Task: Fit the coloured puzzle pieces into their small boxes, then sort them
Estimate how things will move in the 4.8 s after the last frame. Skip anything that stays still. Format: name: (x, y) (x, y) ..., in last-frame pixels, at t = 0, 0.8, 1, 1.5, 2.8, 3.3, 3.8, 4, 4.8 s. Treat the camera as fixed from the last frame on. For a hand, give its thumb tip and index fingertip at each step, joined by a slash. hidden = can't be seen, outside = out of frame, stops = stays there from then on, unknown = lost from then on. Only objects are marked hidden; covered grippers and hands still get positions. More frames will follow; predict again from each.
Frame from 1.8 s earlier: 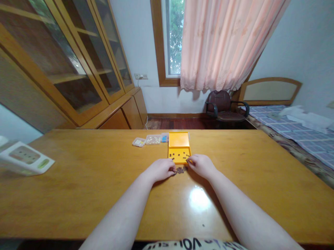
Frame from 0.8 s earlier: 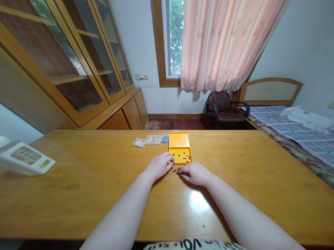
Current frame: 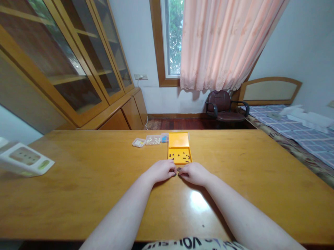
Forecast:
left hand: (175, 174)/(176, 174) (173, 174)/(174, 175) (175, 173)/(174, 175) (173, 164)/(174, 164) (180, 178)/(183, 177) (176, 170)/(177, 169) (174, 170)/(174, 169) (175, 172)/(176, 171) (172, 165)/(171, 165)
right hand: (182, 175)/(179, 177) (182, 175)/(181, 177) (182, 175)/(181, 177) (183, 168)/(183, 169) (188, 172)/(184, 172) (188, 172)/(185, 173) (188, 171)/(187, 173) (188, 171)/(186, 172) (189, 169)/(189, 170)

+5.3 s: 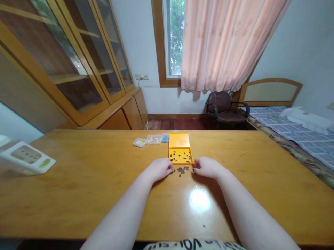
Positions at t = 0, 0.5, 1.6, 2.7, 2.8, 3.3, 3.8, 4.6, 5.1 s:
left hand: (172, 171)/(170, 172) (173, 162)/(172, 163) (174, 163)/(174, 163) (180, 173)/(182, 172) (180, 172)/(181, 172) (180, 172)/(183, 172) (179, 170)/(180, 170) (178, 171)/(181, 171) (178, 172)/(178, 173)
right hand: (196, 170)/(197, 171) (198, 173)/(196, 174) (193, 160)/(191, 162) (187, 170)/(185, 171) (186, 170)/(185, 171) (190, 158)/(189, 158) (187, 172)/(181, 172) (188, 162)/(186, 161) (189, 170)/(188, 170)

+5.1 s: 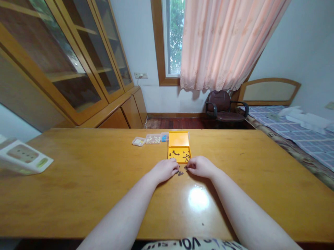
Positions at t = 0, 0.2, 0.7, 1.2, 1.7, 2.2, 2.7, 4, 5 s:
left hand: (178, 170)/(177, 172) (176, 169)/(176, 169) (175, 171)/(177, 172) (175, 166)/(175, 168) (176, 166)/(178, 166) (176, 169)/(178, 168) (175, 170)/(176, 170) (177, 176)/(177, 173) (177, 167)/(181, 164)
right hand: (189, 169)/(187, 169) (188, 169)/(186, 170) (188, 167)/(187, 168) (189, 170)/(188, 172) (187, 166)/(187, 168) (186, 174)/(181, 173) (186, 172)/(183, 174) (188, 161)/(186, 160) (184, 175)/(182, 175)

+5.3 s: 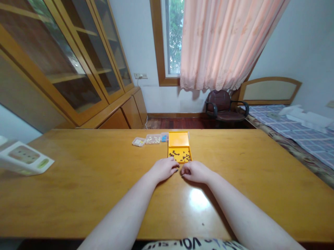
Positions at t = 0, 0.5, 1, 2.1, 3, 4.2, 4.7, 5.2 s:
dark brown puzzle pieces: (183, 174) (187, 160) (185, 158) (185, 158) (185, 158) (185, 158) hidden hidden
left hand: (177, 169)/(179, 168) (175, 169)/(175, 169) (174, 170)/(174, 170) (177, 169)/(178, 167) (178, 169)/(179, 168) (175, 163)/(170, 142) (175, 165)/(171, 143) (175, 169)/(173, 145)
right hand: (185, 176)/(183, 176) (188, 162)/(188, 162) (187, 168)/(185, 169) (186, 170)/(185, 171) (183, 170)/(185, 168) (187, 157)/(190, 143) (187, 155)/(188, 145) (194, 149)/(193, 143)

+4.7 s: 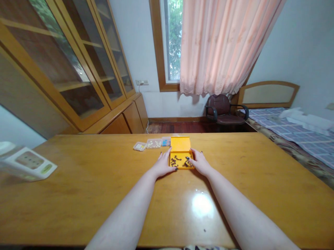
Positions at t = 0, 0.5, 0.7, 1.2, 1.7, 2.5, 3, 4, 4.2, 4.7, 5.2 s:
clear box of green pieces: hidden hidden hidden (183, 141) (183, 141) (188, 144) (192, 144) (181, 157) (181, 157) (183, 160) (183, 160)
left hand: (176, 169)/(172, 147) (176, 173)/(174, 149) (177, 172)/(174, 148) (176, 169)/(173, 149) (176, 166)/(176, 153) (176, 165)/(176, 153) (174, 166)/(171, 152) (180, 172)/(173, 154) (178, 165)/(170, 150) (167, 150)/(169, 141) (168, 147)/(167, 139)
right hand: (188, 159)/(189, 149) (195, 152)/(194, 147) (194, 153)/(191, 149) (195, 158)/(189, 152) (185, 167)/(183, 155) (190, 146)/(191, 140) (194, 148)/(198, 139) (187, 164)/(187, 148) (188, 159)/(188, 147) (193, 152)/(190, 146) (194, 152)/(191, 145)

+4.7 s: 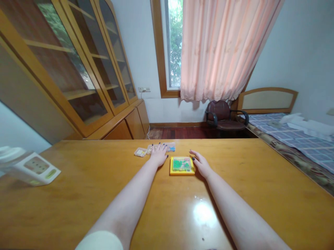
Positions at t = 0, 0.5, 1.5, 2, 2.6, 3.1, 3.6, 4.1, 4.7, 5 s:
clear box of blue pieces: (169, 147) (170, 149) (181, 161) (180, 160) (182, 162) stops
clear box of cream pieces: (152, 149) (152, 149) (152, 149) (152, 149) (154, 149) (161, 153) (173, 152) (183, 158) stops
left hand: (167, 156)/(169, 147) (168, 153)/(167, 145) (174, 167)/(171, 150) (166, 162)/(169, 149) (157, 156)/(153, 148) (162, 159)/(158, 149) (170, 159)/(168, 148) (177, 166)/(177, 152) (150, 154)/(146, 147) (157, 158)/(156, 152)
right hand: (192, 158)/(189, 152) (193, 158)/(190, 151) (186, 167)/(187, 156) (183, 173)/(184, 152) (186, 168)/(187, 150) (187, 168)/(187, 153) (187, 167)/(189, 148) (187, 166)/(187, 154) (187, 165)/(187, 153) (190, 163)/(189, 150)

